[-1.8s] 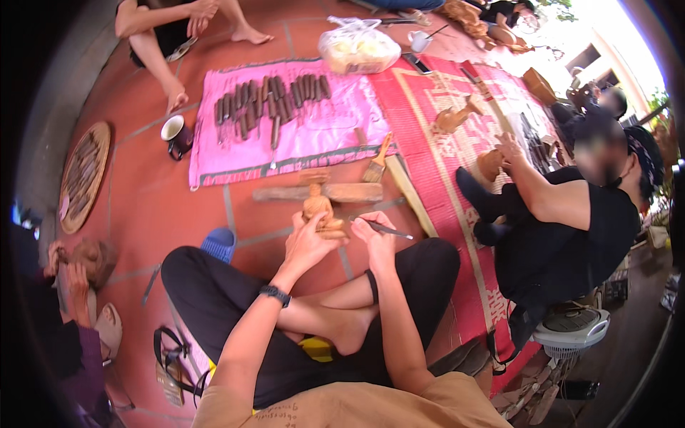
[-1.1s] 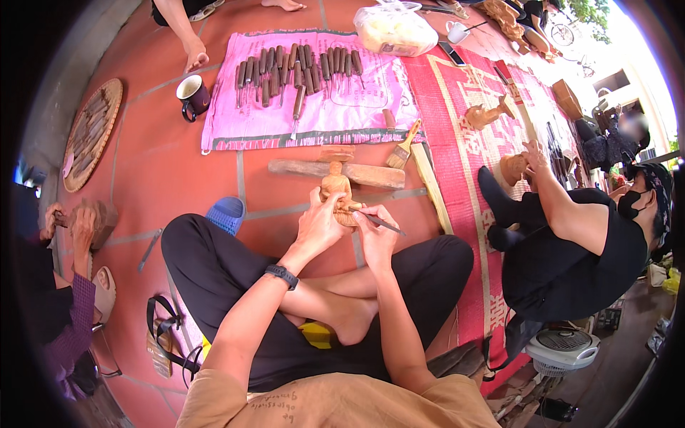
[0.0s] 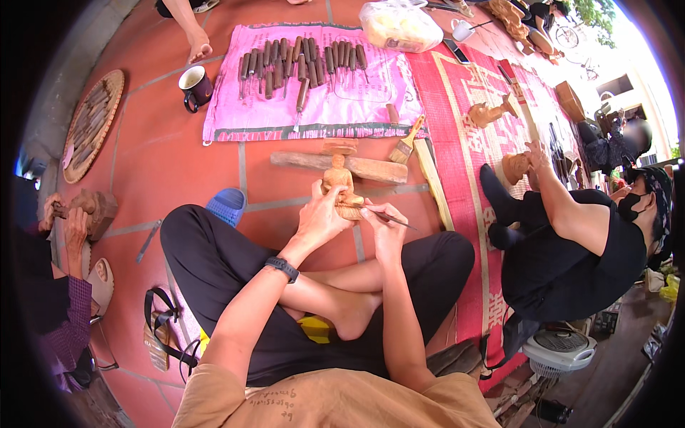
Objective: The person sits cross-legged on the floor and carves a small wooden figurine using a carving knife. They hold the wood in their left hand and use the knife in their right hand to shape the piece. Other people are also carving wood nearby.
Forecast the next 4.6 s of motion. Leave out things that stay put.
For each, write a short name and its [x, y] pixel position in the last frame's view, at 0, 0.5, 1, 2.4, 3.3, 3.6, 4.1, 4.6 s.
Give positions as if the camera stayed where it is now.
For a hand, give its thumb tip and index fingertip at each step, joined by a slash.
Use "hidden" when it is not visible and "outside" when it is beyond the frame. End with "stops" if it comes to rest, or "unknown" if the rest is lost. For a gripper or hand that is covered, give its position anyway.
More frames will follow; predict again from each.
thin metal carving knife: [387, 217] [389, 215] [392, 216] [383, 216] [365, 215] [374, 215] [358, 215] [390, 216]
left hand: [354, 224]/[344, 189] [353, 223]/[344, 188] [353, 224]/[343, 188] [338, 225]/[334, 187] [346, 220]/[329, 190] stops
right hand: [365, 210]/[369, 214] [372, 208]/[376, 212] [374, 209]/[378, 211] [361, 212]/[364, 213] [344, 208]/[346, 212] [350, 208]/[352, 209] [341, 209]/[343, 211] [363, 203]/[367, 208]

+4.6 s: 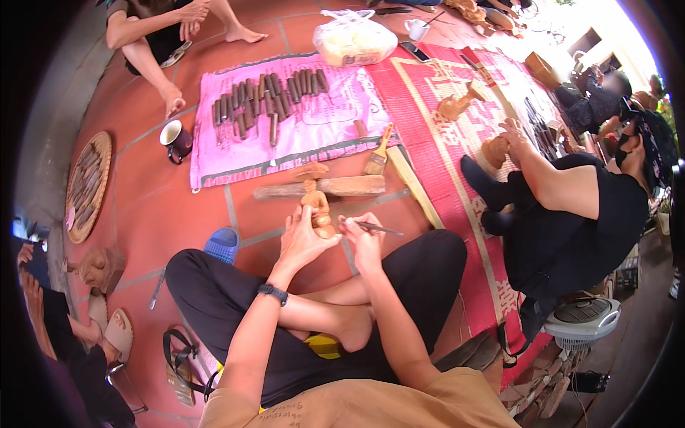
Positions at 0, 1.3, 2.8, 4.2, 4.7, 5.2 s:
thin metal carving knife: [372, 227] [361, 227] [356, 230] [360, 225] stops

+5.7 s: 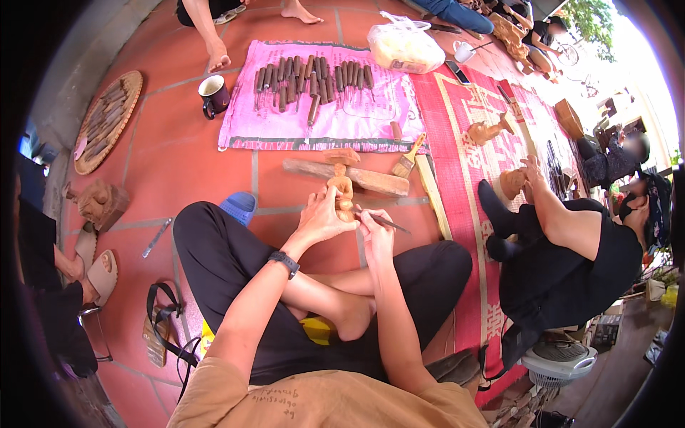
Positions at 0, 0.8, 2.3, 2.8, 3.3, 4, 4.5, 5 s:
left hand: [355, 226]/[338, 196] [353, 226]/[336, 197] [348, 227]/[350, 196] stops

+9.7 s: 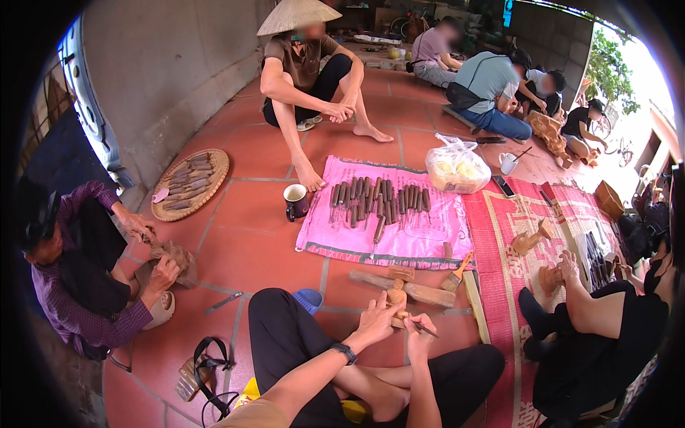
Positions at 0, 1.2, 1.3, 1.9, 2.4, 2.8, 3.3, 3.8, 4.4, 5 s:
thin metal carving knife: [423, 327] [424, 328] [425, 328] [419, 328] [423, 328] [426, 329] [438, 332] [431, 330] [422, 330] [416, 329]

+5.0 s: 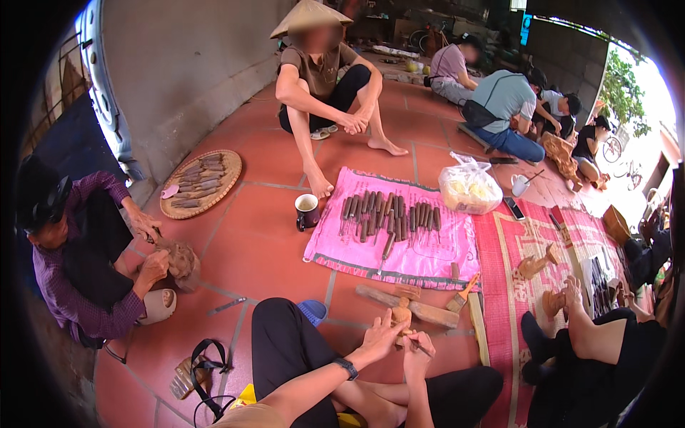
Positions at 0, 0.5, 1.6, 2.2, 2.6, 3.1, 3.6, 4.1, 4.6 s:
thin metal carving knife: [420, 347] [428, 344] [428, 346] [420, 344] [439, 347] [448, 348] [444, 343] [440, 341] [427, 342]
left hand: [392, 343]/[410, 320] [405, 346]/[413, 323] [396, 349]/[404, 326] [394, 345]/[404, 325] [393, 346]/[406, 324] [399, 348]/[406, 323] stops
right hand: [406, 339]/[412, 340] [415, 338]/[420, 340] [412, 336]/[414, 339] [409, 335]/[411, 339] [420, 336]/[423, 339] [432, 335]/[435, 338] [424, 333]/[429, 334] [420, 334]/[423, 336] [414, 335]/[416, 338]

